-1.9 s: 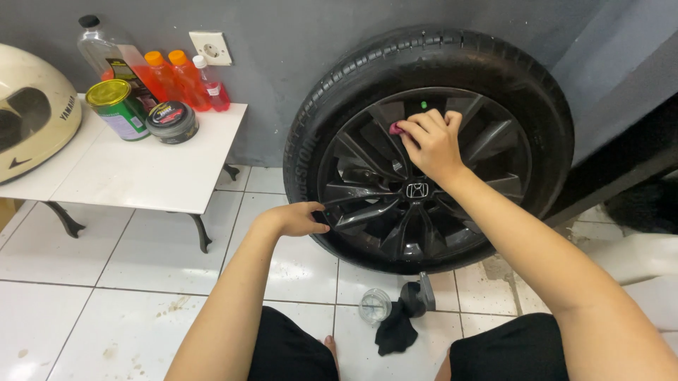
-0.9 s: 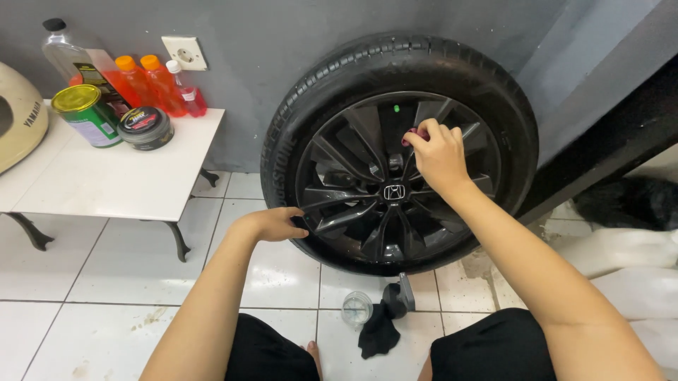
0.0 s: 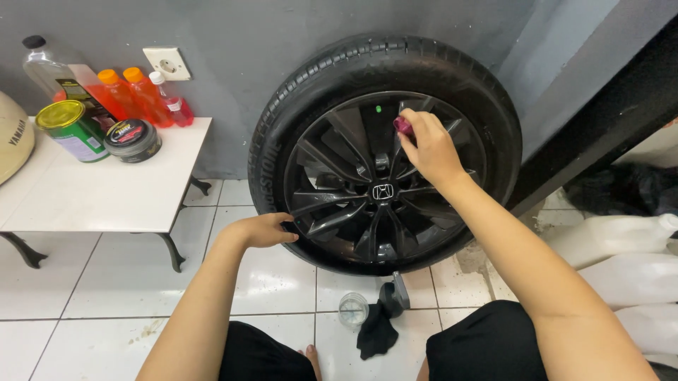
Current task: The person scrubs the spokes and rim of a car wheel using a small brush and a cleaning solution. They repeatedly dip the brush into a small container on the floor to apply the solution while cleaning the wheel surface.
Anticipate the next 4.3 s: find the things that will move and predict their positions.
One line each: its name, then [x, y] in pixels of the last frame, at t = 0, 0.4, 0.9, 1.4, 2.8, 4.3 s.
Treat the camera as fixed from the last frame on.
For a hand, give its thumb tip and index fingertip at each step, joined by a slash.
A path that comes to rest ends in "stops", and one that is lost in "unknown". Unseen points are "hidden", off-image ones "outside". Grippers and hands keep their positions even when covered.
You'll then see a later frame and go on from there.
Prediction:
small pink scrubbing pad: [403, 125] [397, 118] [402, 128] [393, 144] [408, 140] [379, 161]
right hand: [401, 135]/[399, 117] [396, 126]/[395, 114] [401, 135]/[400, 124] [393, 149]/[390, 139] [408, 144]/[408, 139] [385, 166]/[387, 165]

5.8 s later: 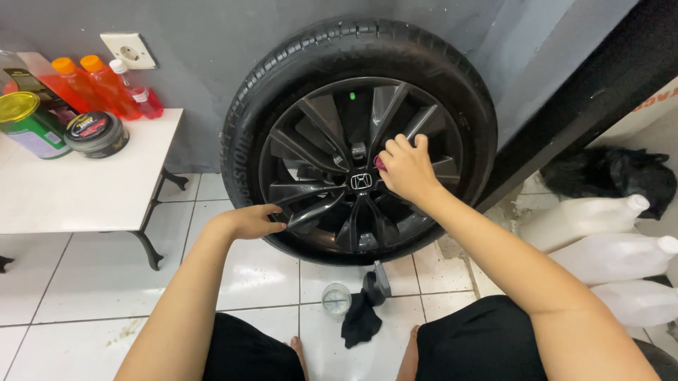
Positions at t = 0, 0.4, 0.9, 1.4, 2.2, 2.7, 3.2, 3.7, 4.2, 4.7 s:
small pink scrubbing pad: [379, 163] [389, 153] [401, 157] [423, 141] [433, 153] [422, 163] [398, 175] [428, 171] [436, 176] [410, 191]
left hand: [283, 226]/[276, 212] [278, 225]/[272, 211] [278, 222]/[276, 207] [277, 226]/[274, 211] [278, 227]/[277, 211] [291, 225]/[286, 209] [301, 224]/[296, 212] [306, 240]/[303, 227] [297, 240]/[296, 226] [300, 236]/[300, 221]
right hand: [381, 167]/[386, 161] [389, 159]/[395, 150] [400, 159]/[402, 154] [419, 141]/[421, 137] [432, 153]/[436, 150] [422, 169]/[423, 161] [400, 184]/[399, 174] [429, 178]/[430, 172] [433, 181]/[434, 171] [411, 196]/[411, 189]

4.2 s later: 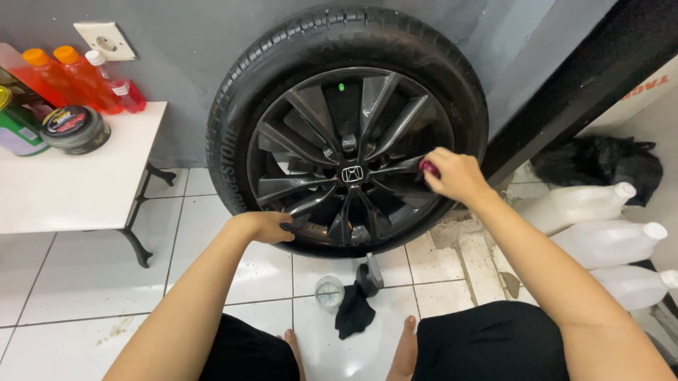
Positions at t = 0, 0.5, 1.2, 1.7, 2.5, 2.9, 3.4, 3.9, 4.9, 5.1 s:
small pink scrubbing pad: [427, 167] [401, 183] [376, 190] [358, 196] hidden hidden hidden hidden [308, 230] [313, 237]
left hand: [288, 235]/[287, 220] [291, 230]/[291, 215] [293, 226]/[291, 211] [300, 228]/[299, 210] [294, 232]/[293, 215] [291, 231]/[292, 215] [286, 231]/[287, 212] [287, 230]/[286, 212] [287, 211]/[285, 193] [290, 215]/[289, 198]
right hand: [425, 172]/[426, 163] [403, 188]/[402, 181] [427, 193]/[431, 197] [365, 200]/[362, 194] [376, 237]/[374, 239] [360, 235]/[360, 238] [354, 244]/[356, 249] [342, 246]/[343, 249] [320, 228]/[312, 226] [322, 232]/[318, 233]

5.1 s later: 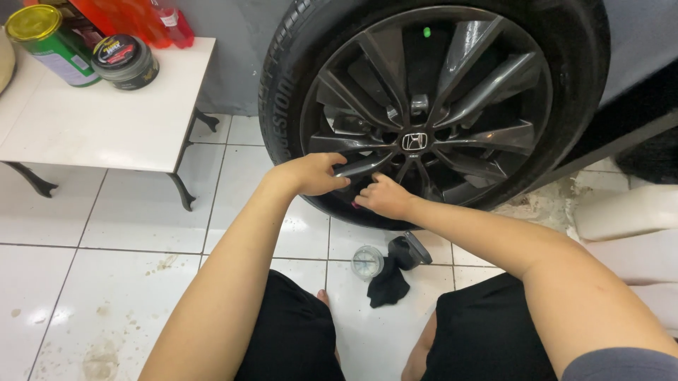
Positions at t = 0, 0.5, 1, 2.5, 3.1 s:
small pink scrubbing pad: [356, 203] [346, 177] [334, 143] [413, 77] [448, 67]
left hand: [344, 181]/[342, 161] [330, 180]/[332, 162] [330, 198]/[326, 184] [333, 160]/[334, 148] [317, 135]/[318, 134]
right hand: [365, 200]/[361, 200] [367, 211]/[368, 210] [349, 144]/[337, 140] [417, 84]/[416, 77] [453, 76]/[449, 65]

